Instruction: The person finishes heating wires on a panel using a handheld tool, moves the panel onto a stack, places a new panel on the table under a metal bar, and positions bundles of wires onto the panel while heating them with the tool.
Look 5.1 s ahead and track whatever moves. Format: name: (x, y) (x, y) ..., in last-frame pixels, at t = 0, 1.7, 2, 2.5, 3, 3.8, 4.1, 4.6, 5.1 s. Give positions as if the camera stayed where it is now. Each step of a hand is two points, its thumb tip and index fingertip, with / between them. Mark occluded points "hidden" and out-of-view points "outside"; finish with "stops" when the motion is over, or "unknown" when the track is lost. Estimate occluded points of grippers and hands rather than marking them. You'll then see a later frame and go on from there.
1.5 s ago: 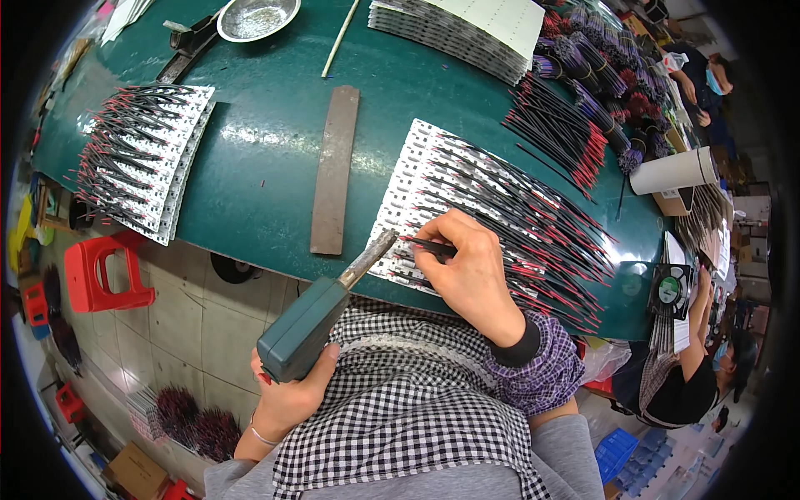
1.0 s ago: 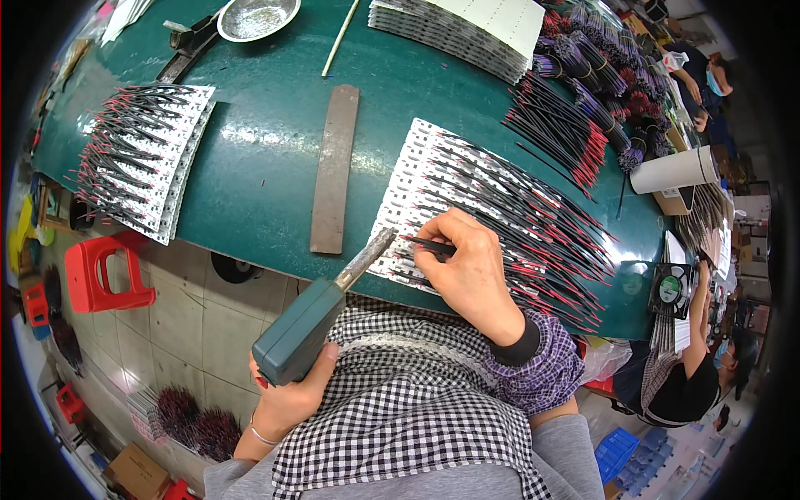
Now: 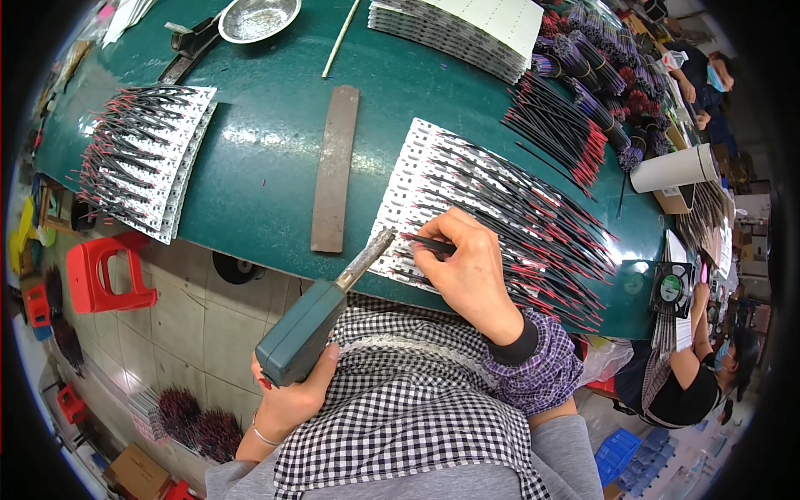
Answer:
dark green soldering gun: (311, 321) (259, 288) (237, 304) (142, 374) (152, 426) (156, 419) (151, 398) (151, 355) (173, 342)
white circuit panel full of wires: (481, 219) (458, 241) (471, 271) (371, 295) (115, 123) (146, 133) (136, 141) stops
white circuit panel: (462, 15) (462, 15) (462, 15) (462, 15) (462, 15) (462, 15) (462, 15) outside outside
left hand: (333, 349)/(327, 336) (301, 321)/(269, 287) (280, 327)/(252, 301) (167, 363)/(150, 353) (152, 407)/(146, 403) (155, 400)/(149, 395) (156, 383)/(149, 377) (168, 344)/(157, 336) (205, 337)/(186, 326)
right hand: (424, 247)/(429, 242) (470, 216)/(472, 154) (486, 256)/(487, 205) (499, 232)/(458, 164) (242, 132)/(245, 116) (184, 160)/(183, 153) (153, 206)/(154, 199) (472, 41)/(488, 23) (626, 12)/(619, 16)

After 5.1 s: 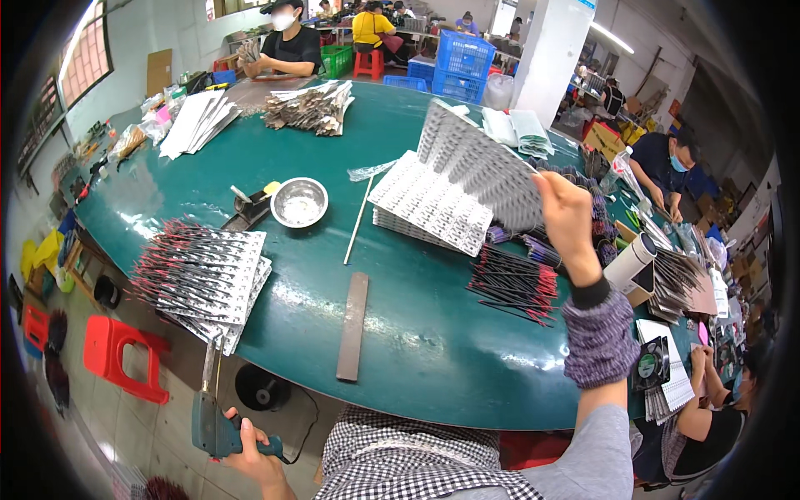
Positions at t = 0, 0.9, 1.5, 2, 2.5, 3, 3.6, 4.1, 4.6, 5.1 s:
dark green soldering gun: (215, 419) (235, 406) (241, 383) (241, 386) (279, 364) (290, 365) (325, 354) (325, 352) (317, 355) (319, 357)
white circuit panel: (481, 165) (436, 321) stops
flat brown metal bar: (352, 326) (355, 322) (385, 305) (368, 299) stops
bunch of red-tipped black wires: hidden hidden hidden hidden hidden hidden hidden (514, 255) (505, 252) (560, 229)
left hand: (245, 422)/(228, 412) (266, 408)/(246, 396) (273, 390)/(252, 378) (271, 393)/(249, 381) (313, 376)/(298, 357) (326, 381)/(309, 361) (355, 375)/(330, 351) (357, 372)/(335, 350) (348, 375)/(322, 351) (350, 376)/(327, 354)
right hand: (536, 177)/(534, 180) (355, 345)/(334, 333) (384, 330)/(364, 312) (414, 368)/(391, 348) (377, 385)/(359, 357) (485, 276)/(487, 258) (503, 261)/(496, 250) (499, 246)/(500, 239) (468, 248)/(468, 233) (544, 204)/(543, 212)

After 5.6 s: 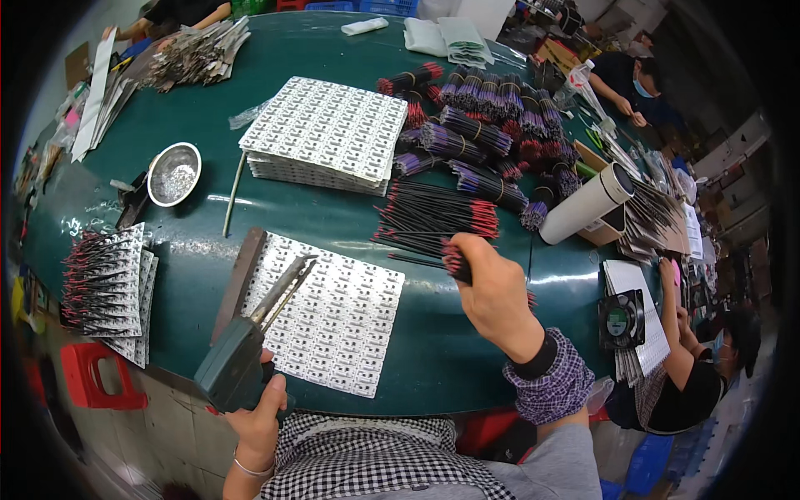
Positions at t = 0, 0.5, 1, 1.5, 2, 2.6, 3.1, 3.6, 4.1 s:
dark green soldering gun: (240, 350) (305, 341) (332, 343) (343, 340) (329, 349) (338, 350) (318, 356) (331, 358) (333, 360)
bunch of red-tipped black wires: (472, 270) (457, 307) (453, 305) (454, 305) (453, 305) (454, 299) (452, 310) stops
left hand: (274, 378)/(246, 345) (328, 379)/(310, 339) (345, 373)/(336, 358) (352, 364)/(346, 353) (341, 375)/(334, 361) (348, 375)/(341, 364) (337, 381)/(328, 370) (341, 381)/(336, 365) (342, 382)/(338, 371)
right hand: (453, 266)/(459, 243) (431, 303)/(419, 282) (435, 313)/(414, 282) (426, 307)/(416, 282) (424, 306)/(416, 283) (430, 303)/(416, 286) (424, 315)/(415, 284) (421, 317)/(412, 295) (419, 316)/(411, 294)

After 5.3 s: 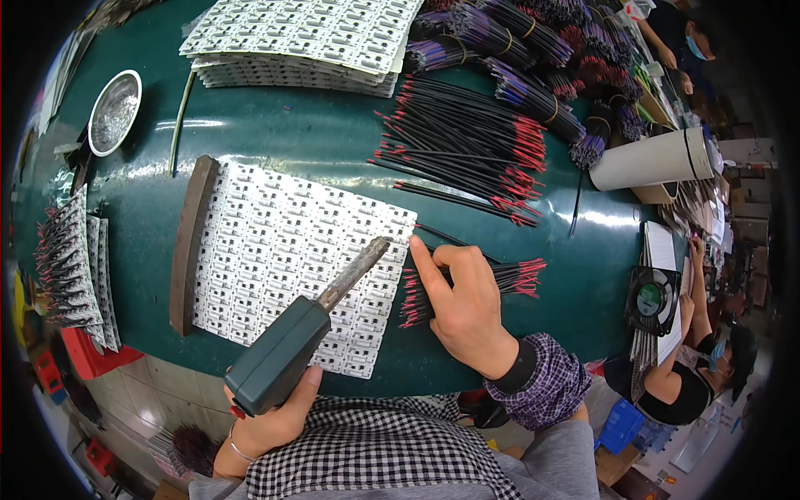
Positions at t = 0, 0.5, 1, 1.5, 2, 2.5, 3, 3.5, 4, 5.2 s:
dark green soldering gun: (290, 343) (306, 347) (315, 345) (314, 348) (288, 357) (299, 357) (312, 358) (305, 363) (291, 366) (298, 369)
bunch of red-tipped black wires: (471, 286) (471, 290) (473, 289) (473, 283) (475, 292) (470, 300) (469, 300) (470, 300) (469, 300) (462, 317)
left hand: (311, 380)/(300, 343) (320, 374)/(315, 354) (326, 377)/(321, 359) (326, 377)/(320, 358) (314, 386)/(303, 369) (316, 385)/(304, 363) (322, 386)/(317, 372) (317, 388)/(312, 369) (311, 391)/(302, 378) (315, 397)/(306, 374)
right hand: (431, 284)/(420, 243) (442, 295)/(418, 257) (428, 290)/(421, 259) (432, 281)/(420, 260) (432, 290)/(424, 266) (424, 304)/(413, 270) (423, 304)/(413, 276) (423, 302)/(413, 276) (421, 303)/(412, 278) (428, 318)/(409, 292)

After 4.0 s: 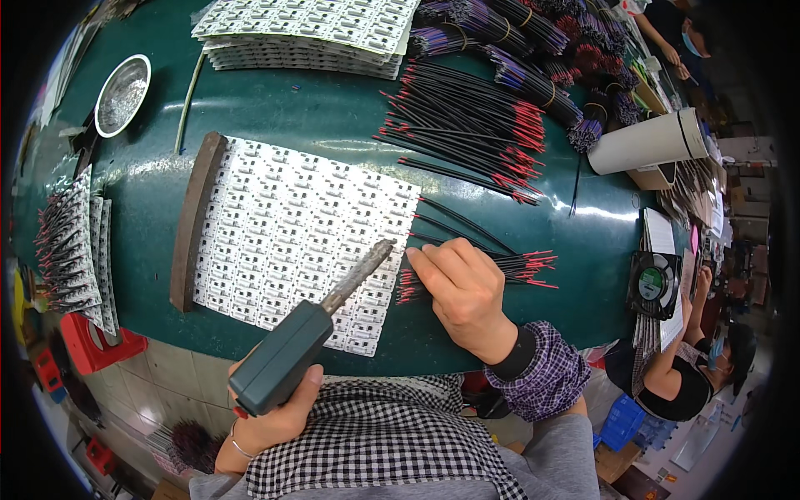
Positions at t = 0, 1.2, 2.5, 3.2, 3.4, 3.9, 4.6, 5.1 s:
dark green soldering gun: (294, 344) (302, 347) (314, 353) (293, 354) (295, 359) (308, 362) (307, 365) (295, 368)
bunch of red-tipped black wires: (475, 275) (468, 292) (471, 287) (469, 304) stops
left hand: (314, 370)/(305, 357) (318, 377)/(310, 352) (321, 383)/(317, 370) (309, 391)/(298, 354) (313, 387)/(303, 365) (316, 389)/(312, 373) (315, 391)/(310, 375) (310, 396)/(303, 379)
right hand: (427, 279)/(419, 253) (434, 295)/(415, 266) (435, 284)/(417, 267) (429, 300)/(415, 259) (425, 302)/(408, 262) (437, 312)/(414, 283) (432, 300)/(417, 282) (430, 302)/(415, 285)

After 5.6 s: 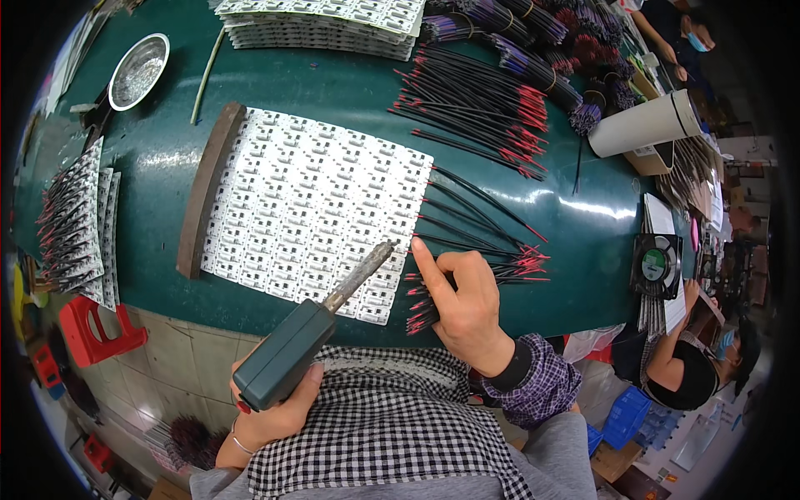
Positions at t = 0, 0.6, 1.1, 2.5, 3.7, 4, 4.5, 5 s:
dark green soldering gun: (296, 341) (310, 348) (307, 350) (293, 355) (308, 359) (304, 361) (302, 364) (284, 366)
bunch of red-tipped black wires: (475, 284) (472, 288) (471, 287) (468, 306) (466, 305) (468, 300) (468, 300) (463, 319)
left hand: (311, 377)/(301, 341) (318, 381)/(314, 362) (318, 383)/(313, 366) (317, 384)/(312, 378) (318, 386)/(313, 372) (316, 391)/(310, 374) (317, 392)/(312, 376) (313, 394)/(304, 382)
right hand: (432, 282)/(420, 241) (440, 299)/(419, 267) (439, 295)/(419, 267) (432, 303)/(413, 269) (435, 310)/(415, 282) (437, 305)/(416, 281) (433, 301)/(416, 284) (422, 317)/(406, 288)

